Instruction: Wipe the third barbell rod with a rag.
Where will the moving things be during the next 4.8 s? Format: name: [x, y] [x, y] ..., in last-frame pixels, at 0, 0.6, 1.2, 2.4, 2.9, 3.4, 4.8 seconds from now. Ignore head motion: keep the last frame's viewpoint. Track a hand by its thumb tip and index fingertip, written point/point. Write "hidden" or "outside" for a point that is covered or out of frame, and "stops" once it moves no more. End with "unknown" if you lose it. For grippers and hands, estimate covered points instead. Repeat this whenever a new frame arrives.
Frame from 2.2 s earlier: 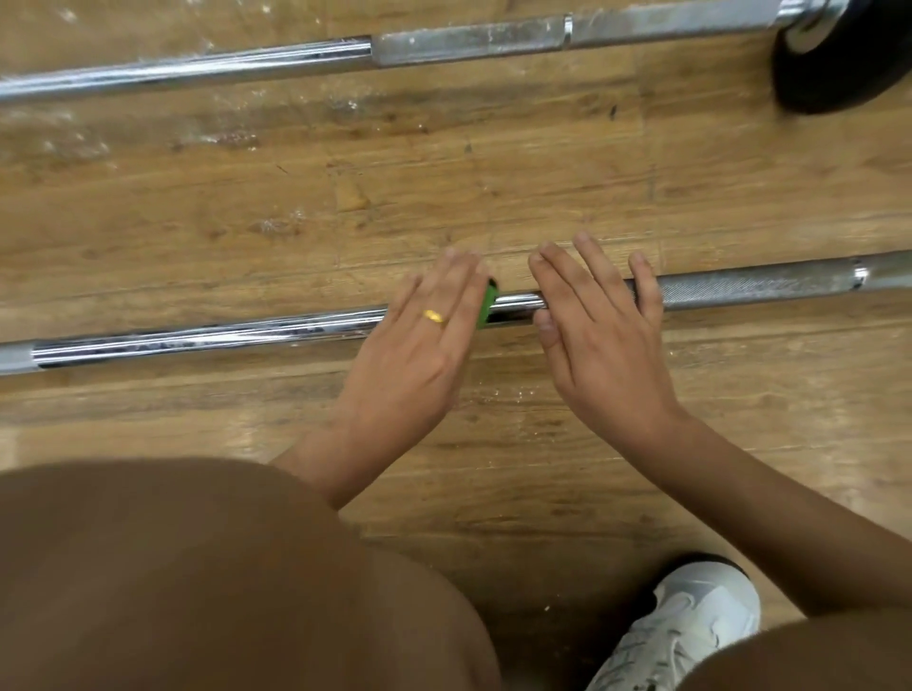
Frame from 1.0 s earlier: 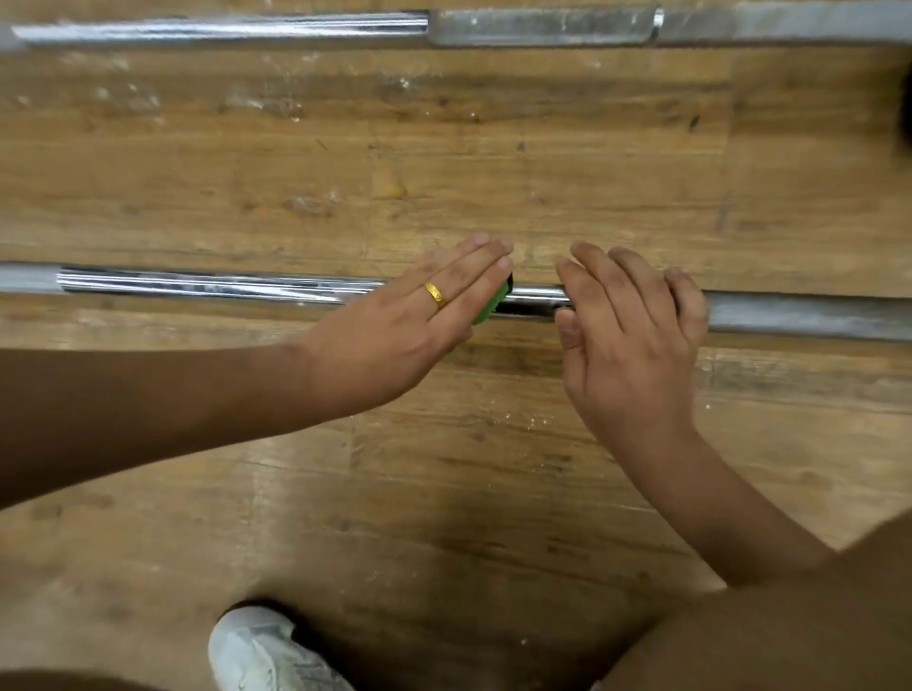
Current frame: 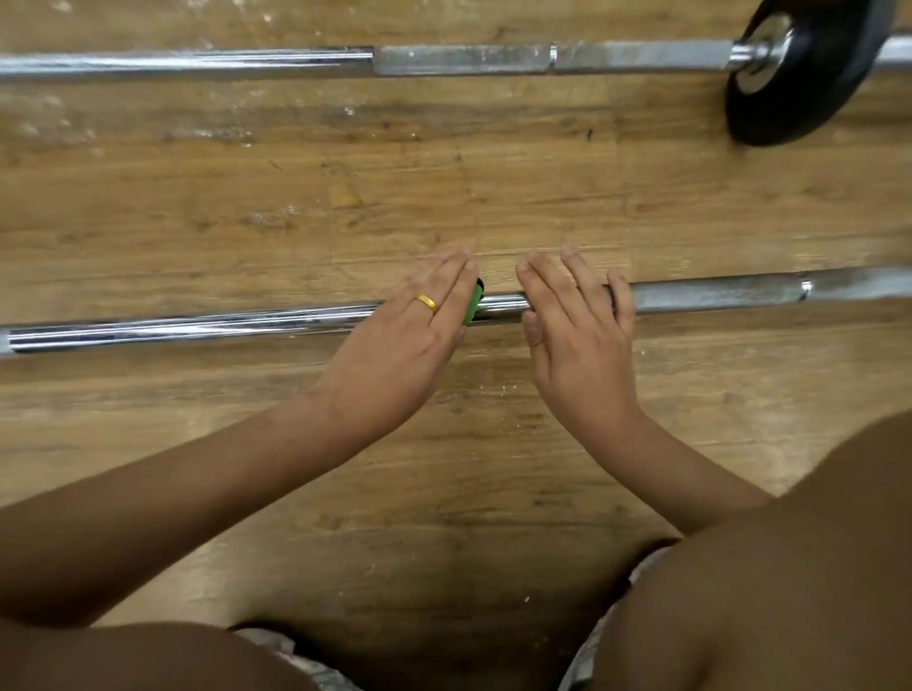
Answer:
green and black cleaning rag: [473, 301] [477, 327] [486, 319] [383, 288] [397, 302] [379, 350] [466, 419]
left hand: [456, 318]/[461, 258] [459, 333]/[471, 278] [448, 340]/[475, 280] [356, 320]/[358, 268] [363, 332]/[381, 263] [345, 390]/[357, 322] [414, 444]/[460, 381]
right hand: [537, 306]/[530, 263] [557, 326]/[548, 280] [541, 322]/[529, 278] [518, 320]/[531, 253] [507, 344]/[533, 271] [526, 386]/[541, 308] [563, 409]/[579, 345]

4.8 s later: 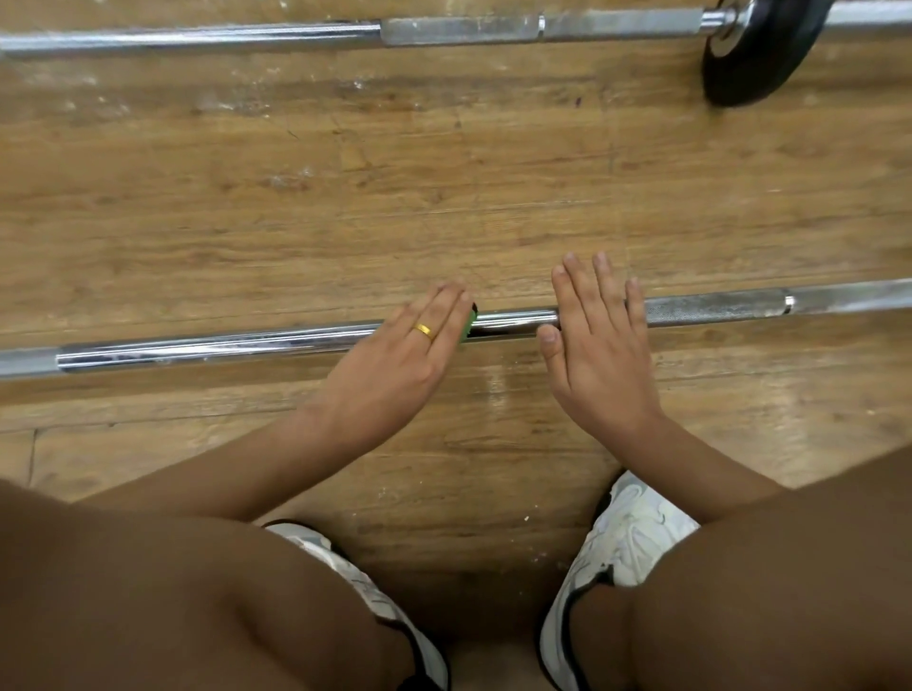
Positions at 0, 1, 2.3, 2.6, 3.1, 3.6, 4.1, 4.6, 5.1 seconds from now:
green and black cleaning rag: [467, 322] [455, 280] [318, 217] [268, 220] [274, 229] [297, 241] [269, 273] [291, 311] [258, 346]
left hand: [422, 340]/[462, 292] [399, 302]/[441, 249] [291, 265]/[292, 186] [248, 256]/[239, 184] [251, 260]/[249, 194] [278, 278]/[274, 216] [253, 306]/[241, 243] [271, 348]/[264, 282] [236, 382]/[224, 316]
right hand: [553, 318]/[567, 262] [547, 280]/[557, 234] [535, 210]/[551, 185] [488, 210]/[502, 197] [373, 237]/[372, 192] [368, 250]/[374, 207] [374, 290]/[376, 245] [382, 335]/[374, 274] [385, 371]/[373, 305]

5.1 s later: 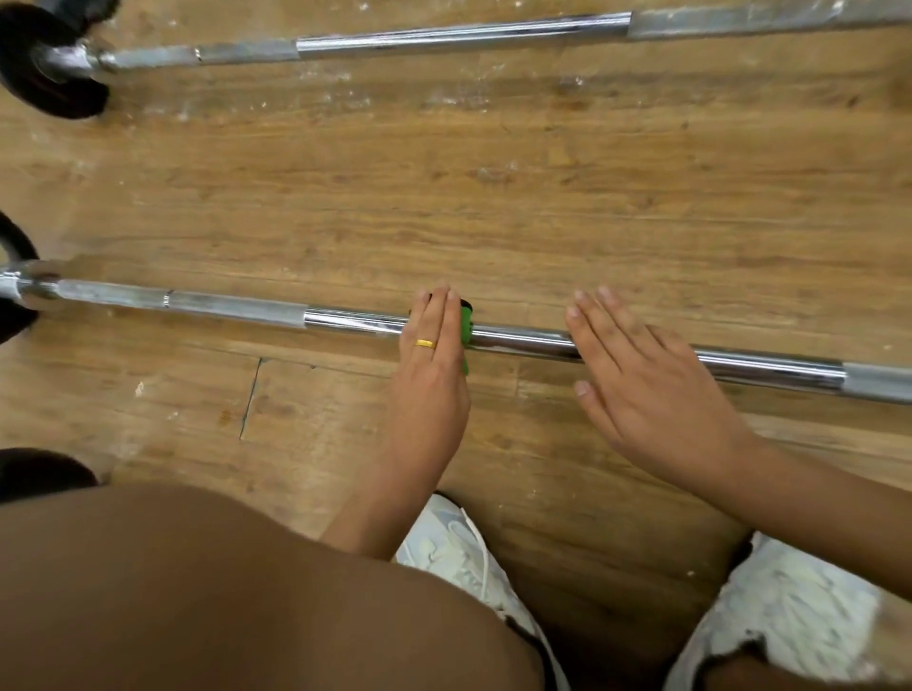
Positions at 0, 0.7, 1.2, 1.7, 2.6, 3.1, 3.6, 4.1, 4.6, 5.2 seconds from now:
green and black cleaning rag: [465, 326] [460, 365] [500, 377] [510, 350] [466, 257] [487, 239] [505, 223] [505, 202] [487, 192] [395, 199]
left hand: [438, 356]/[443, 294] [429, 386]/[436, 321] [466, 402]/[479, 344] [484, 370]/[499, 321] [455, 266]/[456, 247] [474, 253]/[477, 225] [489, 237]/[498, 205] [485, 217]/[495, 184] [467, 205]/[479, 169] [382, 204]/[394, 187]
right hand: [585, 376]/[584, 307] [585, 425]/[576, 342] [590, 441]/[566, 367] [588, 424]/[570, 341] [592, 335]/[579, 256] [587, 299]/[584, 220] [586, 277]/[588, 196] [588, 249]/[588, 162] [593, 238]/[592, 148] [568, 233]/[575, 161]

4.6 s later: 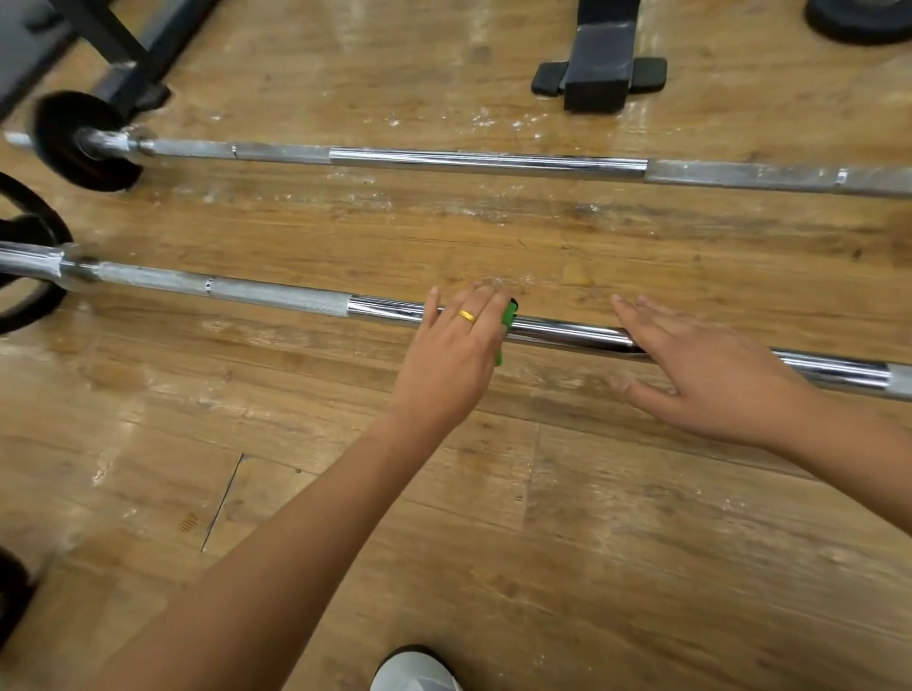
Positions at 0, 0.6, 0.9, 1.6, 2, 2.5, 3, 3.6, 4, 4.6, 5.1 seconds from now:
green and black cleaning rag: [507, 316] [411, 313] [438, 322] [428, 349] [421, 368] [399, 393] [409, 426] [334, 428] [330, 427] [334, 424] [323, 414]
left hand: [486, 328]/[500, 293] [398, 319]/[410, 300] [418, 331]/[436, 307] [411, 363]/[425, 328] [405, 378]/[417, 337] [383, 409]/[391, 363] [392, 446]/[404, 398] [308, 453]/[317, 399] [311, 451]/[319, 403] [305, 458]/[321, 401] [302, 439]/[310, 389]
right hand: [619, 378]/[618, 287] [593, 371]/[599, 296] [544, 395]/[546, 310] [551, 416]/[540, 331] [555, 447]/[536, 355] [552, 484]/[530, 392] [516, 497]/[490, 419] [520, 533]/[488, 448] [520, 540]/[489, 454] [518, 522]/[487, 445] [520, 515]/[489, 434]

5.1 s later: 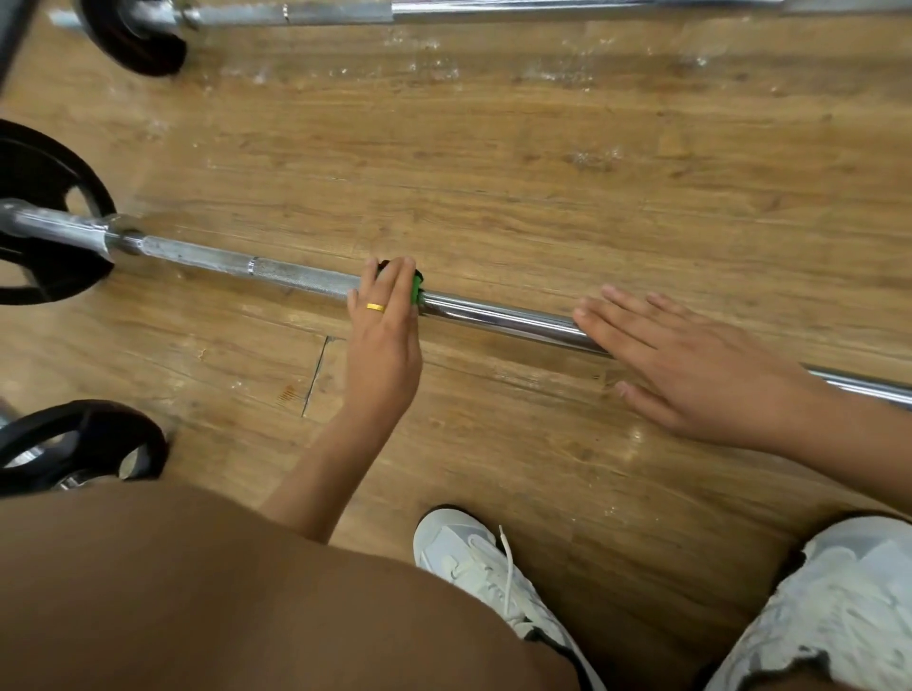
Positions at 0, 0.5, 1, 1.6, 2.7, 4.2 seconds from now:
green and black cleaning rag: [416, 288] [486, 280] [467, 247] [420, 215] [422, 193] [383, 225]
left hand: [398, 311]/[403, 263] [450, 301]/[478, 250] [439, 267]/[458, 216] [399, 234]/[410, 192] [398, 219]/[410, 173] [373, 258]/[367, 209]
right hand: [616, 378]/[586, 304] [631, 360]/[594, 277] [562, 315]/[509, 252] [509, 290]/[487, 216] [512, 255]/[498, 188] [501, 317]/[483, 243]

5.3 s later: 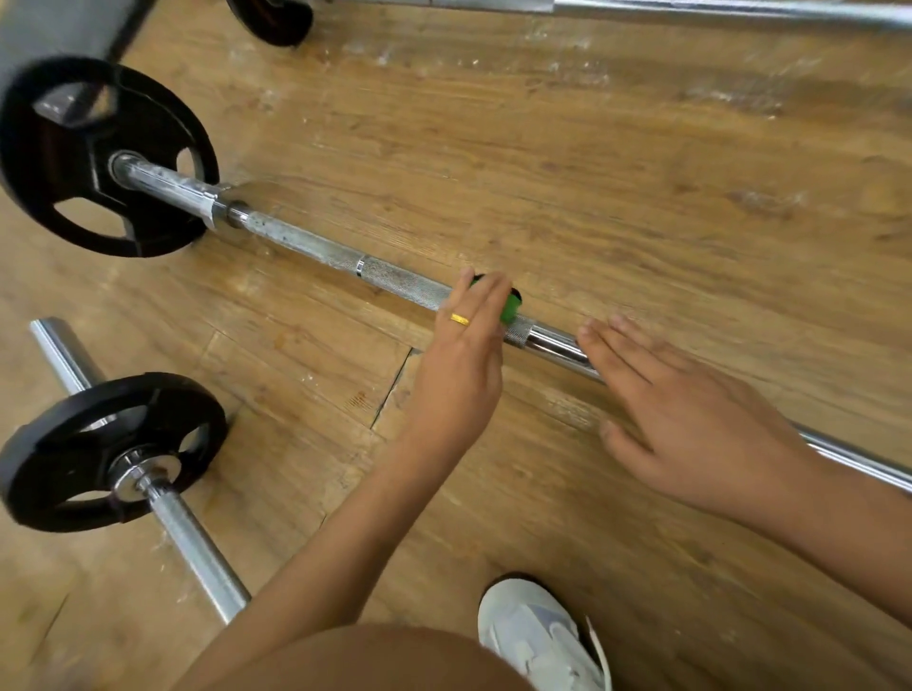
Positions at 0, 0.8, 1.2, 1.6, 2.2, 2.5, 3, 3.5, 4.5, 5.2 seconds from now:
green and black cleaning rag: [509, 306] [490, 295] [468, 286] [469, 301] [454, 319] [450, 320] [456, 310] [462, 299] [500, 306] [419, 257]
left hand: [480, 325]/[498, 281] [464, 314]/[480, 269] [432, 309]/[459, 255] [427, 307]/[473, 263] [427, 328]/[470, 286] [437, 323]/[472, 283] [439, 312]/[475, 273] [444, 303]/[477, 265] [483, 305]/[513, 258] [384, 271]/[412, 222]
right hand: [598, 415]/[588, 314] [548, 398]/[537, 301] [573, 382]/[538, 295] [551, 418]/[540, 305] [519, 399]/[535, 314] [511, 397]/[533, 315] [515, 380]/[539, 310] [519, 374]/[540, 295] [529, 349]/[553, 280] [550, 372]/[556, 286]

